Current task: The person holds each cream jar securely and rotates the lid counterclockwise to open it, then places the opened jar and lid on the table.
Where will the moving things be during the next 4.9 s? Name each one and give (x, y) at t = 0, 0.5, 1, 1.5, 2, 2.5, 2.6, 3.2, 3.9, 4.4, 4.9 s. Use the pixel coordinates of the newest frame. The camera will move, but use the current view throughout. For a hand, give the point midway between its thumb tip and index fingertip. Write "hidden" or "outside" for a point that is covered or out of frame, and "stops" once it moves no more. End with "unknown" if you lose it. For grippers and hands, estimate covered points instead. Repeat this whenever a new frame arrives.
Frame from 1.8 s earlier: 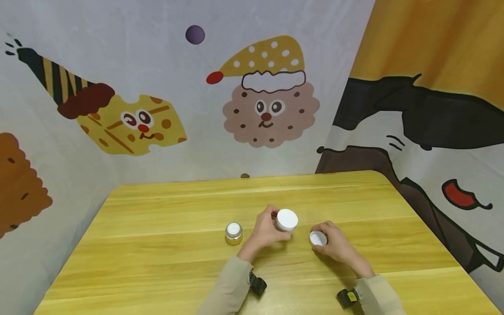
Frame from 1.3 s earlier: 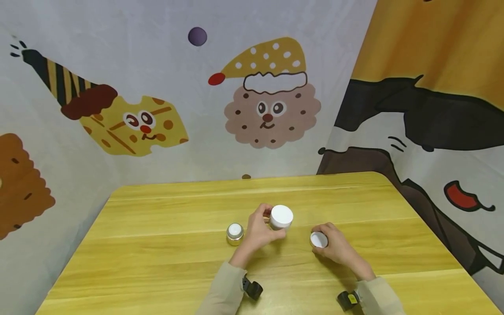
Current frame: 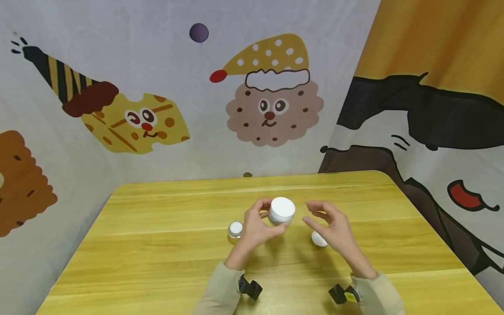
larger glass cream jar: (280, 216) (279, 211) (272, 203) (268, 203) (270, 204) stops
larger white jar lid: (283, 208) (282, 203) (274, 194) (271, 192) (272, 195) stops
left hand: (282, 215) (280, 209) (274, 201) (270, 200) (272, 203) stops
right hand: (308, 214) (295, 205) (283, 197) (274, 195) stops

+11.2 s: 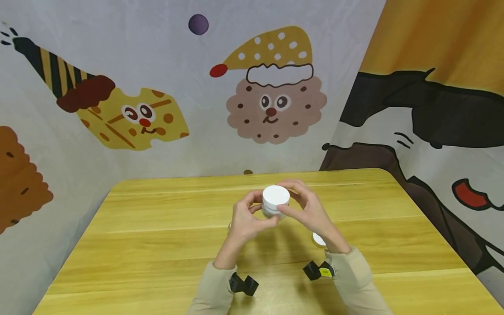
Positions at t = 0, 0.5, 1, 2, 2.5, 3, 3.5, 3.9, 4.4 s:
larger white jar lid: (276, 196) (284, 191) (294, 190) (313, 204) (312, 208) (308, 216) (302, 225) (301, 231) (300, 235)
right hand: (279, 197) (286, 193) (296, 192) (315, 204) (313, 210) (306, 216) (299, 227) (298, 233) (296, 237)

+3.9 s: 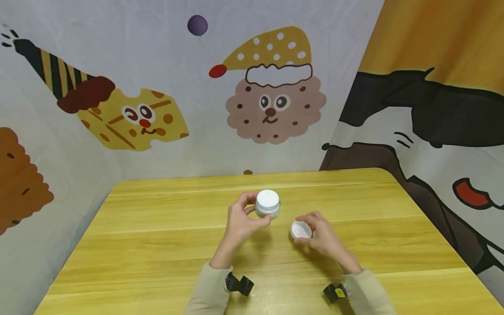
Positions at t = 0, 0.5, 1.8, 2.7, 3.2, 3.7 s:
larger glass cream jar: (267, 204) (267, 204) (267, 210) (268, 221) (268, 226) (270, 231)
left hand: (268, 208) (268, 207) (268, 213) (269, 225) (270, 231) (272, 236)

